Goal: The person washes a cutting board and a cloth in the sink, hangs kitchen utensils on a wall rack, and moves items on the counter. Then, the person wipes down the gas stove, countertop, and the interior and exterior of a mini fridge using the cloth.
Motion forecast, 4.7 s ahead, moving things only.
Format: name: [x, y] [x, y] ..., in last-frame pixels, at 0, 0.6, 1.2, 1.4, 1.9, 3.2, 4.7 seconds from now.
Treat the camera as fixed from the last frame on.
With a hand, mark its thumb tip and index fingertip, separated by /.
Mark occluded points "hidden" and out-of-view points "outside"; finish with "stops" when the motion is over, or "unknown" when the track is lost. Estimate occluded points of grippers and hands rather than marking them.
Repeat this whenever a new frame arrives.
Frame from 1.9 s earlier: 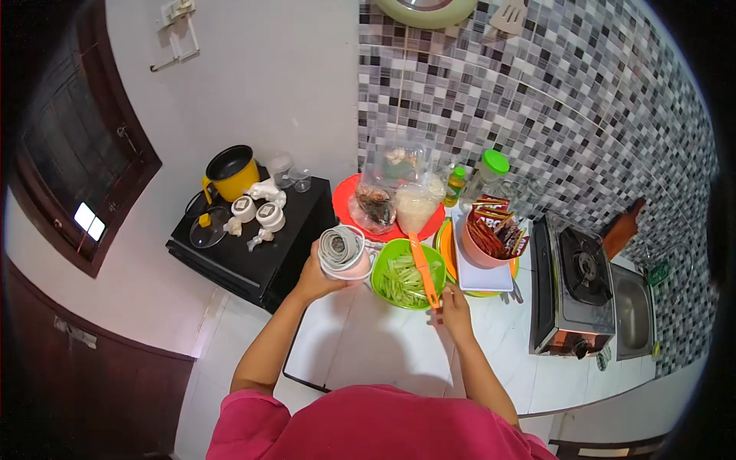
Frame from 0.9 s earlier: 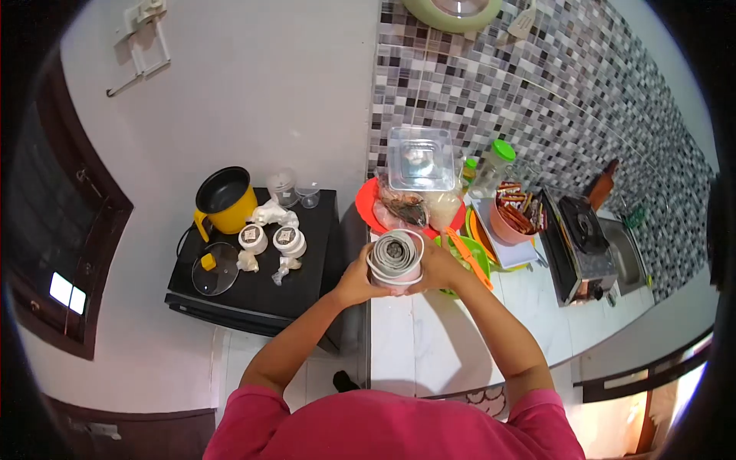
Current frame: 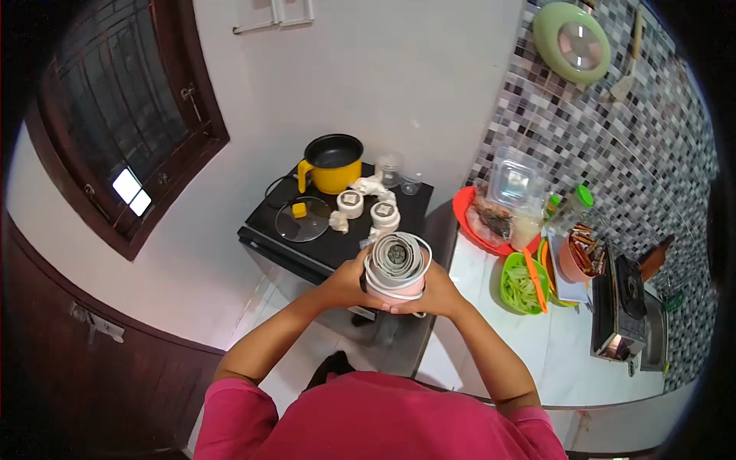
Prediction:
pink and white blender base with cord: [396, 269] [334, 245] [369, 240] [382, 235] [409, 224] [292, 208] [315, 175]
glass lid with yellow knob: [302, 219] [302, 219] [303, 220] [296, 202] [335, 148] [341, 145] [341, 145]
left hand: [387, 308]/[383, 242] [303, 260]/[324, 206] [300, 212]/[299, 200] [292, 189]/[292, 177] [334, 139]/[334, 127] [305, 178]/[299, 172] [309, 162]/[314, 158]
right hand: [395, 311]/[401, 247] [314, 264]/[341, 224] [338, 254]/[379, 220] [351, 250]/[391, 215] [382, 240]/[421, 207] [276, 223]/[296, 188] [298, 187]/[325, 166]

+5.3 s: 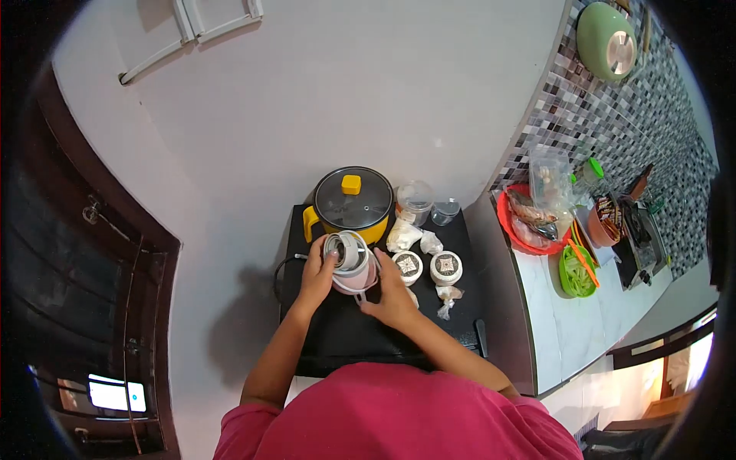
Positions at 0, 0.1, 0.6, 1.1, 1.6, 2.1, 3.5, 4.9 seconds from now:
large clear plastic cup: [414, 202] [414, 202] [414, 202] [414, 202] [417, 197] [403, 192] [408, 198] [408, 198]
small clear plastic cup: [445, 212] [445, 212] [445, 212] [445, 212] [446, 210] [433, 197] [440, 201] [440, 201]
large bag of white powder: [403, 236] [403, 236] [403, 236] [403, 236] hidden hidden [417, 227] [413, 185]
small bag of white powder: [430, 243] [430, 243] [430, 243] [430, 243] [430, 243] [430, 243] [436, 188] [438, 192]
left hand: [335, 251]/[329, 236] [332, 251]/[328, 237] [328, 252]/[323, 236] [370, 295]/[352, 275] [439, 224]/[435, 201] [420, 204]/[423, 186] [405, 238]/[405, 221] [455, 245]/[451, 222]
right hand: [361, 305]/[377, 251] [400, 285]/[415, 249] [452, 273]/[464, 243] [448, 271]/[454, 240] [450, 225]/[460, 203] [438, 212]/[441, 190] [439, 182]/[434, 172] [446, 277]/[451, 247]

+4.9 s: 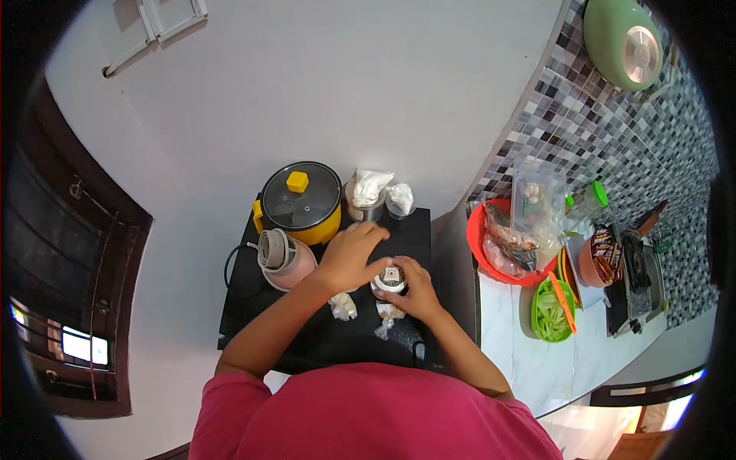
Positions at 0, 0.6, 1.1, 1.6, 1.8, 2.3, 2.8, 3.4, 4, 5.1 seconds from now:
small white jar with patterned lid: [390, 278] [396, 250] [393, 231] stops
small white jar with patterned lid: hidden [362, 252] [364, 232] stops
small knotted bag of beige seasoning: [343, 306] [343, 306] [343, 306] [356, 306] [375, 282] [371, 228] [361, 228] [361, 228] [361, 228] hidden
small knotted clear bag of seasoning: [388, 317] [388, 317] [388, 317] [389, 305] [398, 248] [392, 227] [394, 225] [394, 225] [394, 225] hidden
left hand: [387, 262]/[386, 236] [354, 265]/[362, 239] [362, 251]/[370, 229] [347, 309]/[355, 299] [365, 290]/[367, 279] [366, 234]/[368, 224] [365, 275]/[363, 247] [366, 356]/[367, 341] [388, 432]/[396, 424] [585, 417]/[589, 408]
right hand: [383, 294]/[393, 262] [390, 266]/[403, 243] [390, 247]/[408, 226] [397, 307]/[393, 297] [406, 256]/[408, 244] [397, 246]/[398, 228] [423, 280]/[429, 264] [450, 362]/[451, 355] [413, 441]/[421, 432] [596, 415]/[599, 408]

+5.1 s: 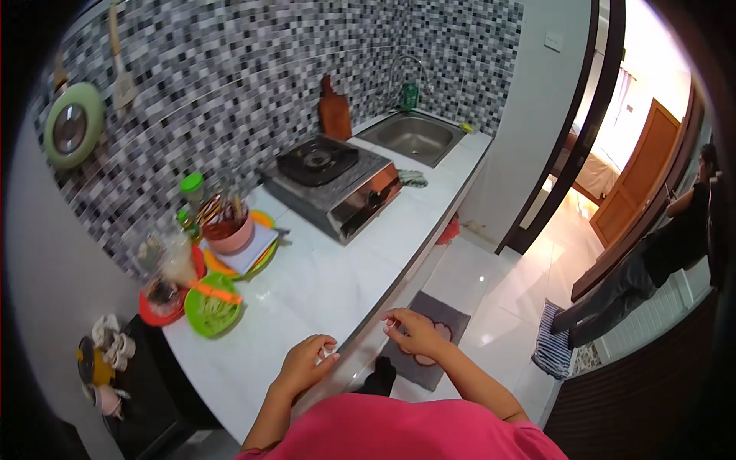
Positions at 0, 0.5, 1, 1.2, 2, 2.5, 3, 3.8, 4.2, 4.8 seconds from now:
green and white checkered cloth: [411, 178] [411, 178] [413, 167] [434, 151] [448, 136] [432, 135] [419, 140] [424, 137] [420, 141] [366, 147]
left hand: [338, 357]/[334, 344] [403, 222]/[400, 214] [434, 171]/[423, 160] [440, 157]/[422, 135] [446, 127]/[459, 126] [437, 129]/[433, 134] [426, 134]/[422, 139] [433, 146]/[430, 150] [430, 149]/[427, 153] [418, 166]/[407, 168]
right hand: [387, 331]/[385, 319] [425, 194]/[424, 187] [424, 165]/[415, 158] [433, 144]/[426, 142] [446, 115]/[427, 117] [421, 106]/[425, 116] [405, 118]/[408, 124] [414, 124]/[418, 131] [410, 131]/[411, 137] [351, 136]/[347, 126]

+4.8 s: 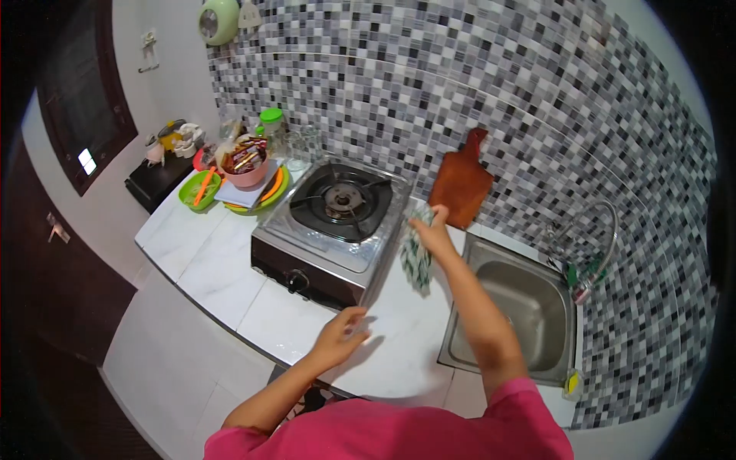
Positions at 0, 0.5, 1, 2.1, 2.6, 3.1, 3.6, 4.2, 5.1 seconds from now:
green and white checkered cloth: [417, 251] [405, 194] [347, 261] [286, 250] [266, 264] [274, 279] [338, 301] [322, 324] [339, 361]
left hand: [367, 331]/[363, 314] [271, 348]/[272, 346] [262, 342]/[266, 337] [211, 338]/[214, 335] unknown
right hand: [409, 219]/[431, 208] [402, 186]/[410, 176] [347, 273]/[357, 259] [263, 250]/[255, 231] [255, 274]/[240, 259] [266, 293]/[248, 278] [340, 305]/[330, 283] [311, 333]/[320, 318] [329, 373]/[329, 348]

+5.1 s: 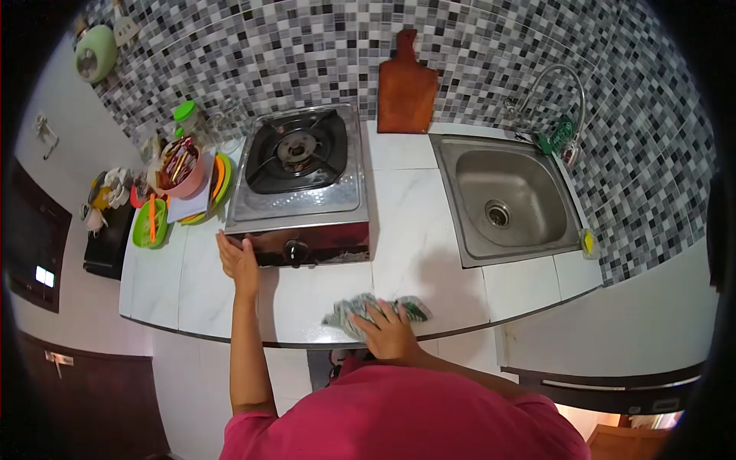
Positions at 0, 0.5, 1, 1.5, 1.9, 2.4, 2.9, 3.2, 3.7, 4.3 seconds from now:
green and white checkered cloth: [374, 314] [417, 266] [398, 160] [417, 319] [532, 280] [452, 313] [559, 275] [588, 270] [582, 277] [370, 301]
left hand: [246, 240]/[218, 231] [263, 281]/[236, 270] [285, 299]/[269, 281] [326, 293]/[320, 270] [341, 319]/[341, 294] [382, 331]/[384, 310] [472, 308]/[467, 291] [492, 301]/[487, 284] [471, 300]/[468, 279] [339, 315]/[335, 296]
right hand: [370, 331]/[357, 306] [409, 284]/[405, 261] [389, 169]/[391, 155] [408, 331]/[408, 310] [520, 279]/[534, 272] [434, 322]/[446, 304] [552, 281]/[562, 272] [583, 276]/[592, 271] [576, 283]/[584, 280] [348, 334]/[342, 310]

